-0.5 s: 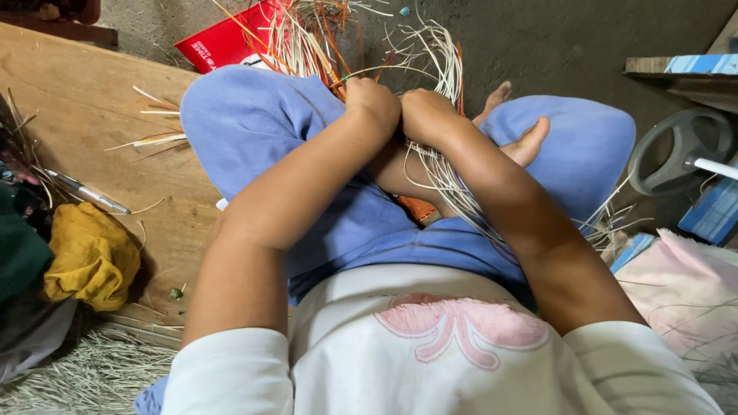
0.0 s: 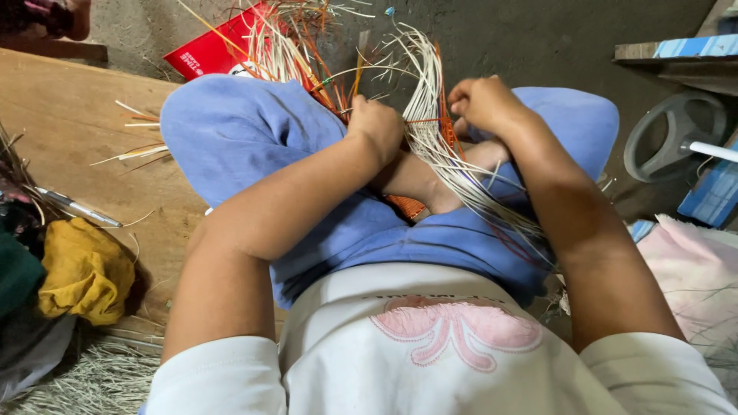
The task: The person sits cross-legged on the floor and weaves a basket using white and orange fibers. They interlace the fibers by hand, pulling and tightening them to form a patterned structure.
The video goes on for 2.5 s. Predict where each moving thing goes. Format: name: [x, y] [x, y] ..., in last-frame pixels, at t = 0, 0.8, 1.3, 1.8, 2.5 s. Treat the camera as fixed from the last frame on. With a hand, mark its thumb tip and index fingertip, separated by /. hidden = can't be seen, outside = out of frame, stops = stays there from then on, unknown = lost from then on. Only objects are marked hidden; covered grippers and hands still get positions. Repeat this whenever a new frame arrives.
left hand: [391, 133]/[388, 134] [380, 121]/[373, 124] [396, 129]/[385, 128] [387, 108]/[375, 110] [391, 127]/[396, 125]
right hand: [456, 102]/[449, 105] [445, 126]/[439, 120] [443, 128]/[437, 121] [443, 129]/[438, 121] [447, 117]/[438, 118]

